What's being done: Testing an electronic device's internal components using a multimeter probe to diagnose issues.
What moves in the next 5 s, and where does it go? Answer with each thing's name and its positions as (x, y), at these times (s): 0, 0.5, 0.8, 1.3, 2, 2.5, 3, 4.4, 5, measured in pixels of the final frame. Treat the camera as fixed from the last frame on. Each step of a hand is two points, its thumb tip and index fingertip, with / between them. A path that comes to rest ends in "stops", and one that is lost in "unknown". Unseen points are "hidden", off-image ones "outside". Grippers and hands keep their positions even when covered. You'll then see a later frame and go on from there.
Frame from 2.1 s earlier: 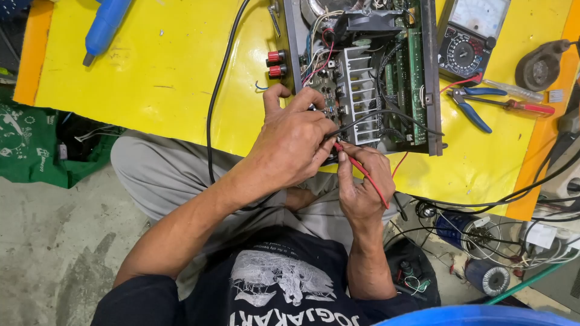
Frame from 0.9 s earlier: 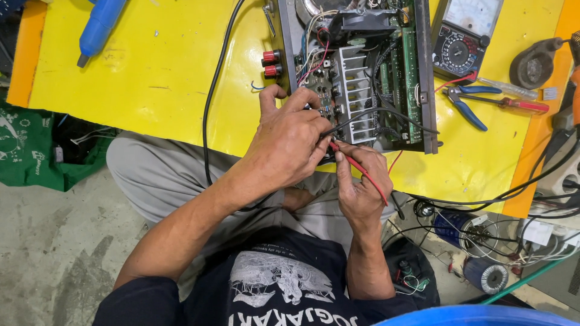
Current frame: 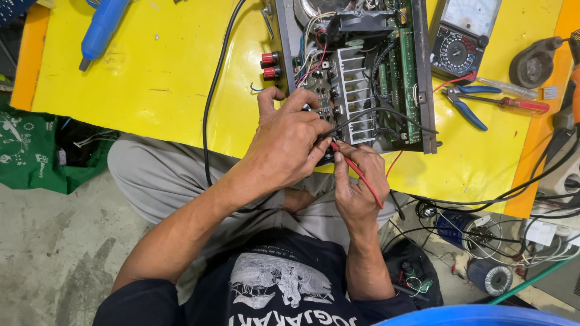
red multimeter probe: (338, 149) (337, 149) (337, 150) (339, 152) (344, 146) (344, 144) (344, 144) (341, 144) (355, 124)
black multimeter probe: (323, 136) (323, 136) (322, 136) (323, 134) (324, 139) (324, 142) (325, 141) (324, 140) (314, 79)
left hand: (328, 140)/(329, 136) (328, 140)/(329, 138) (328, 139)/(330, 139) (327, 140)/(327, 140) (327, 143)/(330, 137) (327, 146)/(331, 139) (326, 147)/(332, 138) (326, 144)/(331, 139) (325, 82)/(328, 75)
right hand: (335, 152)/(339, 151) (335, 153)/(339, 151) (335, 153)/(338, 153) (336, 156)/(341, 153) (339, 154)/(343, 150) (340, 152)/(344, 149) (339, 151)/(343, 149) (337, 149)/(342, 149) (351, 136)/(358, 130)

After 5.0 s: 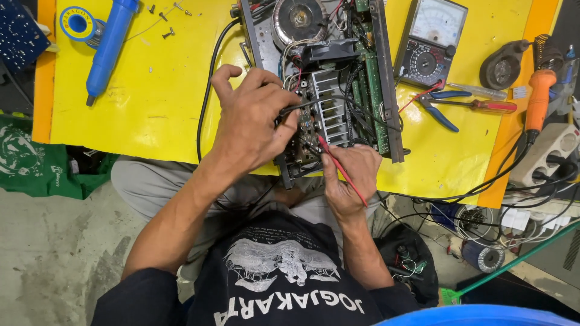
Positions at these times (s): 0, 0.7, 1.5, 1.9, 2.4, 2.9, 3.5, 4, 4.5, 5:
red multimeter probe: (324, 145) (310, 125) (308, 126) stops
right hand: (322, 155)/(327, 150) (311, 134)/(313, 128) stops

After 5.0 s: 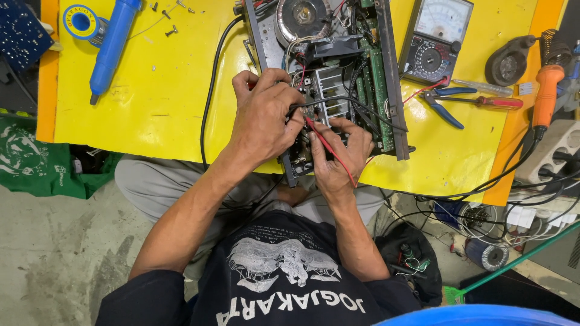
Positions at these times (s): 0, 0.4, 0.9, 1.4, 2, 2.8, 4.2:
red multimeter probe: (310, 122) (313, 111) (312, 109) (314, 109) (318, 109) (322, 107) (328, 104)
left hand: (298, 108)/(302, 106) (295, 101)/(302, 97) (298, 105)/(304, 99) (298, 104)/(304, 99) (299, 105)/(305, 100) (297, 103)/(301, 98) (296, 97)/(302, 91)
right hand: (313, 132)/(316, 124) (316, 119)/(319, 111) (313, 109)/(316, 103) (312, 109)/(316, 104) (312, 108)/(316, 104) (314, 106)/(317, 102) (320, 101)/(320, 96)

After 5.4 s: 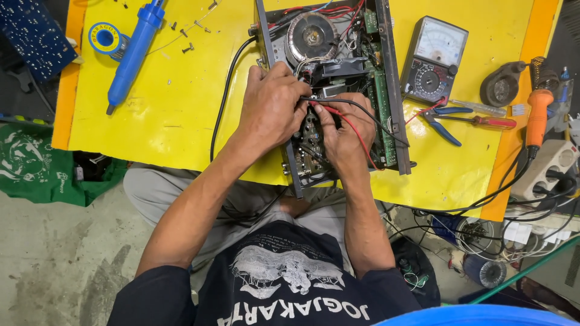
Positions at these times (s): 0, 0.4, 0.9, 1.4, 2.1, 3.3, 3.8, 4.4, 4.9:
black multimeter probe: (304, 99) (305, 99) (305, 98) (305, 99) (305, 99) (305, 116) stops
left hand: (307, 103)/(307, 93) (305, 102)/(310, 97) (305, 101)/(310, 97) (304, 102)/(308, 96) (304, 102)/(308, 98) (305, 121)/(308, 110) (301, 119)/(305, 109) stops

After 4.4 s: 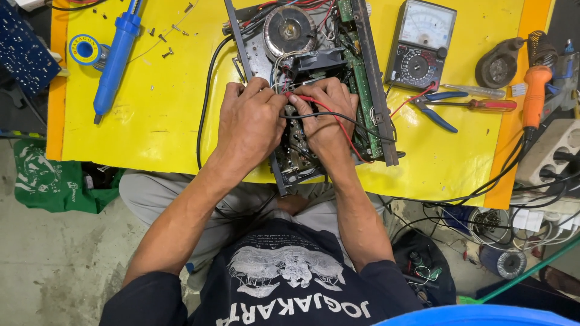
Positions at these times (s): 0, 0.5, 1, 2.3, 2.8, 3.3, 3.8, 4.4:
red multimeter probe: (300, 97) (300, 97) (298, 97) (306, 132) (306, 134) (303, 116) (302, 106) (299, 101)
black multimeter probe: (285, 116) (284, 116) (284, 115) (280, 97) (278, 95) (283, 94) (277, 97) (264, 83)
left hand: (281, 118)/(282, 108) (280, 117)/(283, 108) (280, 115)/(285, 105) (287, 97)/(290, 89) (286, 92)/(290, 85) (288, 97)/(287, 82) (291, 97)/(290, 87) (274, 85)/(276, 76)
right hand: (290, 96)/(296, 94) (290, 97)/(296, 95) (289, 96)/(294, 95) (306, 145)/(309, 137) (309, 150)/(311, 142) (306, 127)/(311, 122) (306, 114)/(308, 104) (304, 114)/(306, 108)

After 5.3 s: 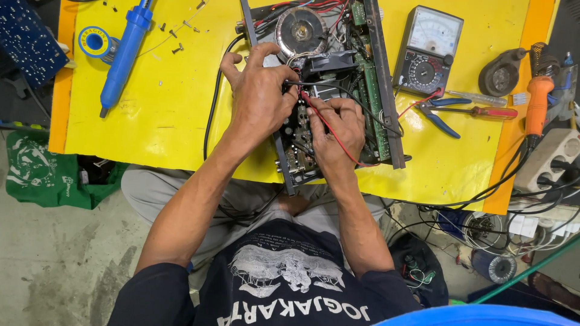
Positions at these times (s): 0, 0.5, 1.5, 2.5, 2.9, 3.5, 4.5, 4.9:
red multimeter probe: (305, 97) (305, 96) (303, 96) (304, 96) (304, 96) (319, 113) (321, 141) (319, 145)
black multimeter probe: (288, 83) (288, 82) (287, 83) (287, 82) (288, 81) (286, 98) (294, 129) (296, 127)
left hand: (294, 89)/(296, 81) (295, 88)/(296, 79) (295, 88)/(297, 79) (294, 88)/(296, 80) (294, 88)/(295, 79) (287, 98)/(289, 85) (303, 132)/(307, 127) (301, 130)/(305, 126)
right hand: (312, 109)/(313, 98) (311, 110)/(312, 98) (310, 109)/(311, 99) (310, 110)/(312, 99) (309, 110)/(311, 100) (331, 127)/(329, 127) (323, 158)/(325, 151) (320, 154)/(323, 148)

